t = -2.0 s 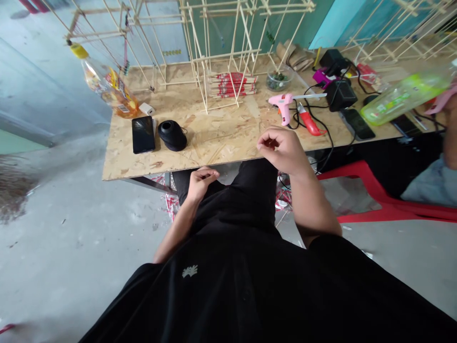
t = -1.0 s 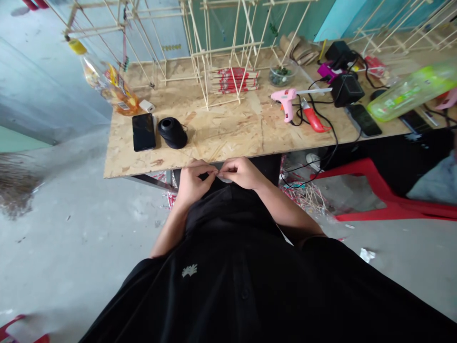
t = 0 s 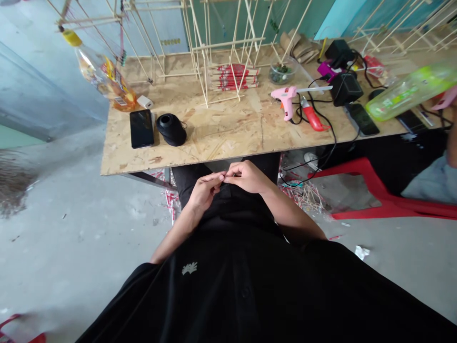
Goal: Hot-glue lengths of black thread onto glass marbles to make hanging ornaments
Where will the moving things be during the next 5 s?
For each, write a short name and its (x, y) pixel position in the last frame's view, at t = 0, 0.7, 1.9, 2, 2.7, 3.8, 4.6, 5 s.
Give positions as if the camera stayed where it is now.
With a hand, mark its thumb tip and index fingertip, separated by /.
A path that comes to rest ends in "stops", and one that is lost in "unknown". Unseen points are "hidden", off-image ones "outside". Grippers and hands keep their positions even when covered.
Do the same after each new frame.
red utility knife: (312, 116) (312, 116) (312, 118) (318, 119) (255, 165) (222, 178) stops
left hand: (225, 178)/(226, 176) (225, 182)/(223, 184) (213, 186)/(214, 188) (209, 183)/(211, 185) (204, 190)/(205, 189) (204, 191)/(203, 191) (201, 188)/(200, 188) (202, 187)/(200, 190)
right hand: (221, 180)/(226, 184) (222, 181)/(208, 172) (313, 130)/(315, 125) (319, 133)/(322, 127) (266, 171)/(264, 166) (233, 183)/(231, 180) stops

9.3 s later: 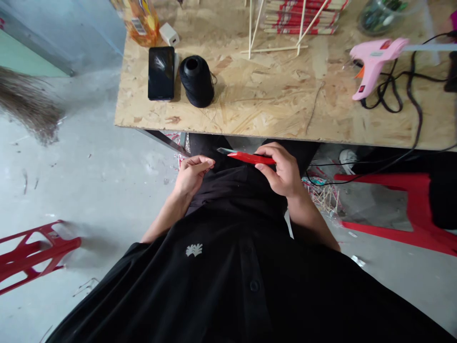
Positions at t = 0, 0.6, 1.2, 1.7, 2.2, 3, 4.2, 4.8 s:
red utility knife: (248, 157) (380, 119) (369, 121) (373, 121) stops
length of black thread: hidden hidden hidden hidden hidden (284, 115) (315, 101) (314, 108)
left hand: (215, 162)/(211, 164) (224, 167)/(222, 170) (230, 165)/(228, 168) (237, 168)/(234, 168) (238, 172)/(233, 176) (237, 175)/(235, 176) (239, 174)/(237, 176) (238, 174)/(238, 173)
right hand: (255, 164)/(254, 156) (374, 134)/(386, 125) (368, 133)/(377, 121) (311, 137)/(312, 130) (236, 169)/(229, 172) (286, 105)/(289, 112) (304, 123)/(297, 126) (290, 148)/(292, 134)

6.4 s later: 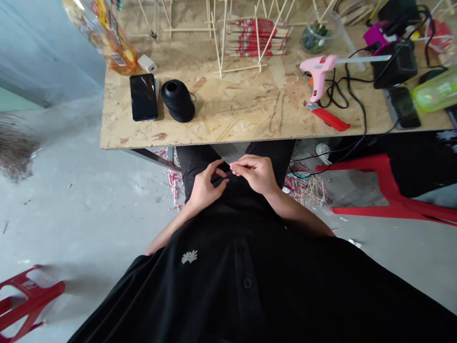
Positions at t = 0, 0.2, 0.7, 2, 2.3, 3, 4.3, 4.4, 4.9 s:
spool of black thread: (178, 101) (178, 101) (178, 101) (179, 98) (177, 96) (177, 92) stops
length of black thread: (229, 171) (237, 166) (244, 141) hidden hidden hidden (238, 134) (241, 125) (231, 134)
left hand: (225, 180)/(220, 157) (227, 179)/(228, 172) (183, 133)/(172, 118) (193, 88)/(175, 79) (182, 103)/(178, 81) (264, 170)/(277, 136) (225, 133)/(224, 138) (224, 135)/(223, 137) (231, 133)/(231, 131)
right hand: (228, 168)/(227, 169) (245, 154)/(243, 155) (304, 123)/(301, 122) unknown

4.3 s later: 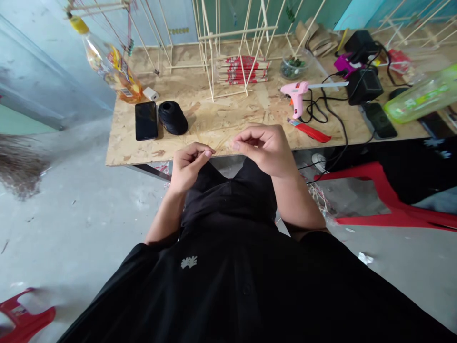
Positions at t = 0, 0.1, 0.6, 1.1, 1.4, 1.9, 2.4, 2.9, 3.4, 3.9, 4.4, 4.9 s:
length of black thread: (224, 150) (227, 142) (219, 150) (234, 139) (239, 138) (244, 140) (254, 143) (249, 150) (245, 152) hidden hidden hidden
left hand: (213, 149)/(214, 154) (213, 151)/(213, 153) (218, 149)/(219, 147) (220, 151)/(220, 150) (231, 156)/(231, 153) (241, 164)/(241, 166) (234, 163)/(232, 166) (230, 160)/(227, 163) (228, 160)/(225, 163) (221, 159)/(220, 161) (216, 158)/(219, 160) (218, 168)/(218, 172)
right hand: (228, 145)/(231, 149) (233, 138)/(236, 143) (211, 155)/(219, 159) (236, 121)/(239, 125) (240, 115)/(243, 121) (245, 115)/(248, 121) (275, 115)/(275, 124) (285, 119)/(282, 129) (285, 129)/(284, 134) (289, 133)/(285, 141) (213, 163)/(216, 166) (218, 169)/(222, 174)

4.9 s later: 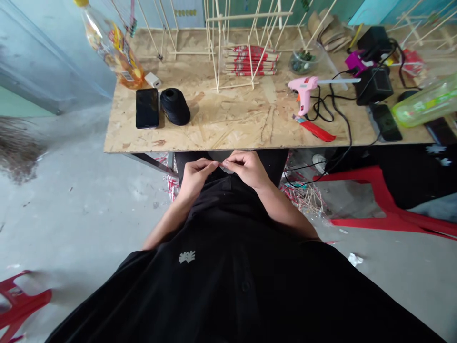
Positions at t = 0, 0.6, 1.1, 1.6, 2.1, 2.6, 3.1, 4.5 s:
red utility knife: (316, 131) (316, 131) (316, 131) (316, 131) (316, 131) (316, 131) (316, 129) (232, 166)
left hand: (219, 161)/(218, 166) (224, 146)/(222, 149) (226, 160)/(222, 166) (228, 160)/(225, 161) (208, 133)/(207, 135) (210, 142)/(209, 144) (219, 159)/(217, 162) (212, 169)/(212, 174)
right hand: (219, 163)/(222, 168) (220, 165)/(221, 167) (218, 165)/(222, 171) (221, 168)/(222, 173) (219, 175)/(220, 177) (239, 174)/(242, 179) (316, 138)/(318, 134) (239, 172)/(238, 169)

